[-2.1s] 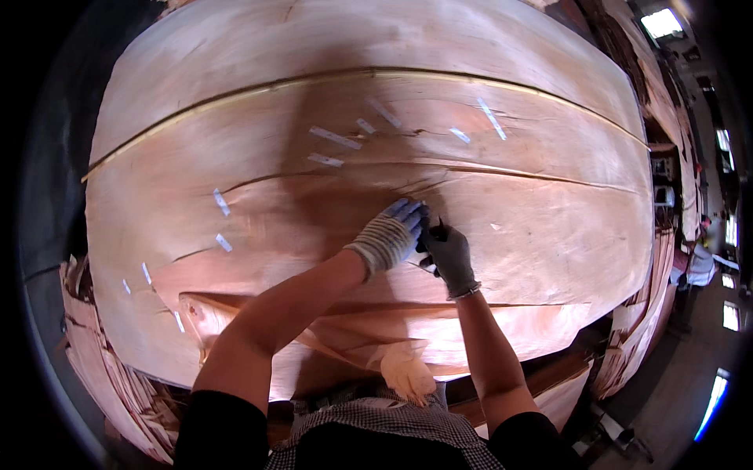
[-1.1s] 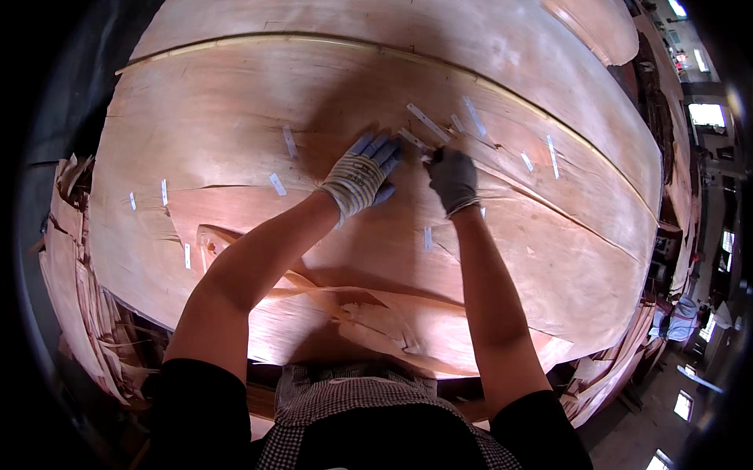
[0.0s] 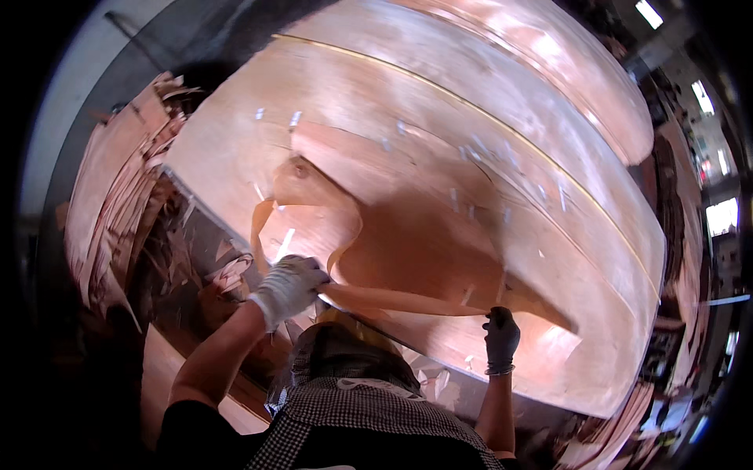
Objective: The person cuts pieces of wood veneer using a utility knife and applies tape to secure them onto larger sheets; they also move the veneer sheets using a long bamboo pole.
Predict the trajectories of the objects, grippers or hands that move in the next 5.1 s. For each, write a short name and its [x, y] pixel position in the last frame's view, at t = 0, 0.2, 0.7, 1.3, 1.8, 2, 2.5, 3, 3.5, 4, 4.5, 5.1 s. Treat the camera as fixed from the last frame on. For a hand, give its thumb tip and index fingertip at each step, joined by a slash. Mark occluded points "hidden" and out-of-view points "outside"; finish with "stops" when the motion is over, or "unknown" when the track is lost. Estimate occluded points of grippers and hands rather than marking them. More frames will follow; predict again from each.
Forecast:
long bamboo pole: [518, 137] [518, 137] [518, 137] [518, 137] [518, 137] [518, 137] [518, 137] [389, 37] outside outside [378, 12] [330, 18]
small utility knife: hidden hidden [134, 270] [202, 150] [234, 141] [228, 142] hidden hidden hidden hidden hidden hidden
long veneer offcut: [376, 298] [327, 305] [163, 228] [65, 233] [73, 156] [92, 151] hidden hidden hidden hidden hidden hidden
large taped veneer sheet: [482, 164] [482, 164] [482, 164] [482, 164] [482, 164] [482, 164] [482, 164] [482, 164] [482, 164] [409, 59] outside [352, 18]
left hand: [316, 292]/[321, 284] [225, 339]/[226, 326] [143, 287]/[133, 250] [49, 233]/[49, 230] [72, 161]/[69, 152] [102, 156]/[97, 149] [203, 72]/[213, 70] [283, 57]/[284, 61] [312, 16]/[319, 22] [372, 13]/[379, 14] [322, 10]/[325, 14] [346, 16]/[343, 21]
right hand: [493, 313]/[491, 310] [404, 272]/[403, 264] [134, 268]/[128, 258] [200, 150]/[203, 146] [232, 143]/[236, 143] [225, 145]/[229, 143] [214, 144]/[219, 142] [217, 101]/[223, 101] [251, 22]/[260, 26] [227, 43]/[230, 47] [235, 39]/[236, 42] [255, 28]/[253, 29]

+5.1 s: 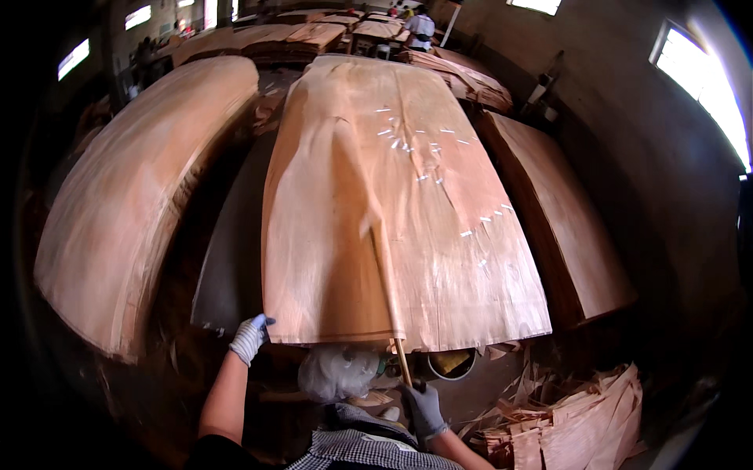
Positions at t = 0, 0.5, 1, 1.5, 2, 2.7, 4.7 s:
long bamboo pole: [376, 241] [526, 328] hidden hidden hidden hidden hidden
large taped veneer sheet: [394, 194] [448, 205] [517, 217] [557, 228] [555, 249] [555, 269] [544, 299]
left hand: [262, 314]/[270, 318] [397, 312]/[401, 318] [536, 300]/[532, 307] [577, 302]/[573, 304] [539, 314]/[534, 315] [520, 348]/[518, 348] [525, 362]/[522, 359]
right hand: [402, 386]/[403, 392] [541, 335]/[532, 341] [610, 305]/[607, 307] [635, 299]/[634, 300] [625, 309]/[625, 310] [610, 335]/[610, 335] [601, 341]/[600, 343]

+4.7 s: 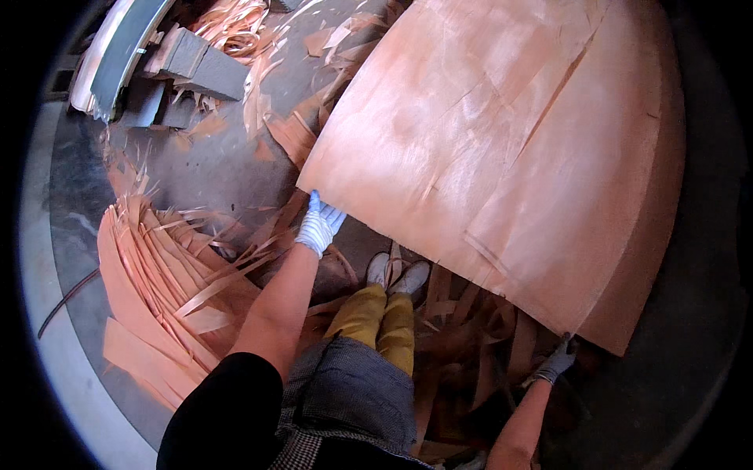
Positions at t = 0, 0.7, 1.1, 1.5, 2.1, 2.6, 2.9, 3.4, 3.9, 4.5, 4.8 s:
long bamboo pole: hidden [602, 323] [612, 314] [607, 327] hidden hidden hidden [513, 340] [554, 370] [586, 393] [593, 402]
large taped veneer sheet: [494, 117] [525, 118] [553, 82] [541, 113] [496, 168] [502, 169] [510, 174] [548, 107] [591, 153] [556, 168] [590, 125]
left hand: [311, 206]/[327, 201] [320, 191]/[333, 185] [324, 195]/[326, 190] [321, 189]/[331, 184] [310, 194]/[318, 196] [307, 193]/[314, 193] [316, 221]/[321, 236] [413, 267]/[416, 249] [408, 255]/[401, 239] [449, 285]/[453, 253] [418, 317]/[418, 287]
right hand: [573, 334]/[570, 334] [589, 338]/[586, 339] [586, 346]/[585, 346] [589, 347]/[586, 348] [563, 350]/[570, 345] [558, 355]/[567, 351] [528, 375]/[540, 371] [490, 360]/[489, 359] [564, 375]/[569, 379] [566, 411]/[564, 410] [575, 425]/[574, 425]

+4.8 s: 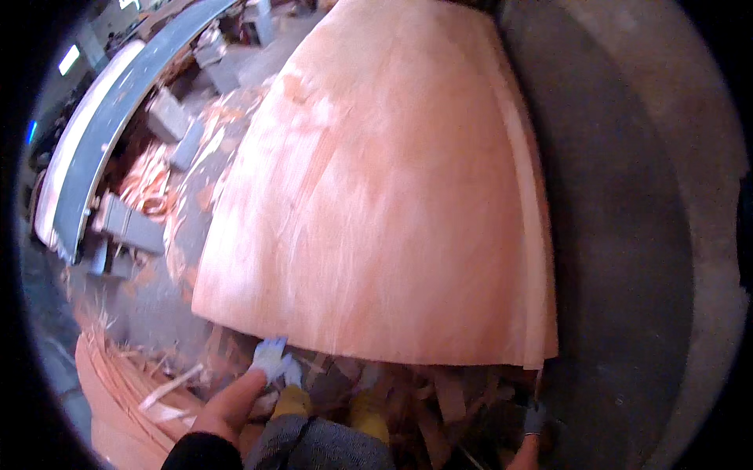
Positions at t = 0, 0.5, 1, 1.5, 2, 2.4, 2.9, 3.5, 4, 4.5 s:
long bamboo pole: [539, 376] [537, 180] [525, 179] [344, 106] [242, 137] [219, 118] [255, 95] [337, 125] [344, 131] [317, 143]
large taped veneer sheet: [388, 176] [379, 130] stops
jagged veneer fragment: hidden [293, 90] [293, 90] [293, 90] [293, 90] [293, 90] [293, 90] [293, 90] [279, 110] [249, 136]
left hand: [290, 357]/[284, 338] [236, 385]/[236, 383] [252, 385]/[253, 384] [167, 361]/[170, 362] [153, 320]/[159, 318] [116, 273]/[120, 273] [169, 156]/[179, 158] [271, 121]/[289, 108] [260, 132]/[258, 134] [242, 128]/[243, 131]
right hand: [533, 404]/[535, 405] [532, 420]/[537, 422] [521, 408]/[529, 408] [337, 365]/[343, 376] [235, 308]/[246, 322] [184, 277]/[189, 292] [179, 279]/[184, 295] [219, 239]/[214, 249] [199, 232]/[196, 240] [193, 220]/[190, 228]

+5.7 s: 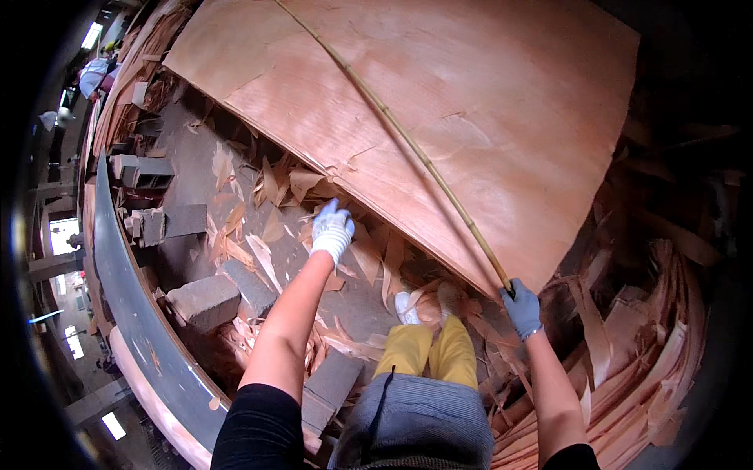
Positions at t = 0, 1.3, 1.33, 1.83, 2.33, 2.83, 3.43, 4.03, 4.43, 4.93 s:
long bamboo pole: [394, 123] [406, 144] [408, 149] [417, 139] [461, 122] [488, 134] [416, 135] [374, 211] [311, 244] [332, 235]
broad veneer scrap: [306, 183] [269, 173] [274, 178] stops
left hand: [350, 222]/[348, 213] [274, 188]/[260, 174] [279, 195]/[267, 183] [484, 324]/[488, 296] [495, 307]/[498, 279] [483, 327]/[489, 299] [446, 405]/[438, 386] [405, 435]/[401, 427] [399, 447]/[396, 437] [432, 433]/[426, 423]
right hand: [504, 289]/[511, 287] [492, 278]/[498, 277] [492, 278]/[497, 276] [499, 272]/[505, 271] [543, 302]/[543, 299] [555, 317]/[560, 316] [538, 355]/[543, 348] [493, 387]/[502, 382] [481, 406]/[490, 398] [536, 399]/[547, 388]

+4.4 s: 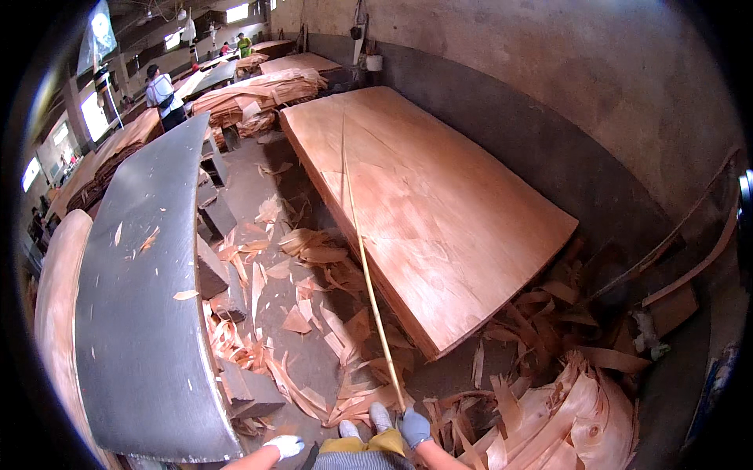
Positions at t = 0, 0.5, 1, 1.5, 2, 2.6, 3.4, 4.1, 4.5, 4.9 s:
long bamboo pole: [361, 247] [400, 223] [466, 195] [441, 216] [429, 239] [432, 232] [464, 254] [479, 218] [409, 196] [182, 244]
small veneer sliver: hidden hidden hidden [409, 180] [408, 181] [347, 218] hidden hidden hidden hidden
left hand: [303, 447]/[301, 443] [356, 416]/[349, 415] [419, 331]/[412, 325] [415, 218]/[412, 211] [423, 197]/[420, 192] [339, 225]/[336, 225] [435, 355]/[440, 362] [468, 338]/[464, 340] [375, 421]/[377, 426] [294, 466]/[296, 463]
right hand: [400, 418]/[407, 418] [453, 378]/[460, 378] [510, 321]/[516, 323] [496, 343]/[503, 344] [492, 363]/[500, 360] [489, 357]/[496, 351] [498, 354]/[501, 356] [539, 338]/[544, 342] [498, 361]/[504, 364] [303, 376]/[314, 384]

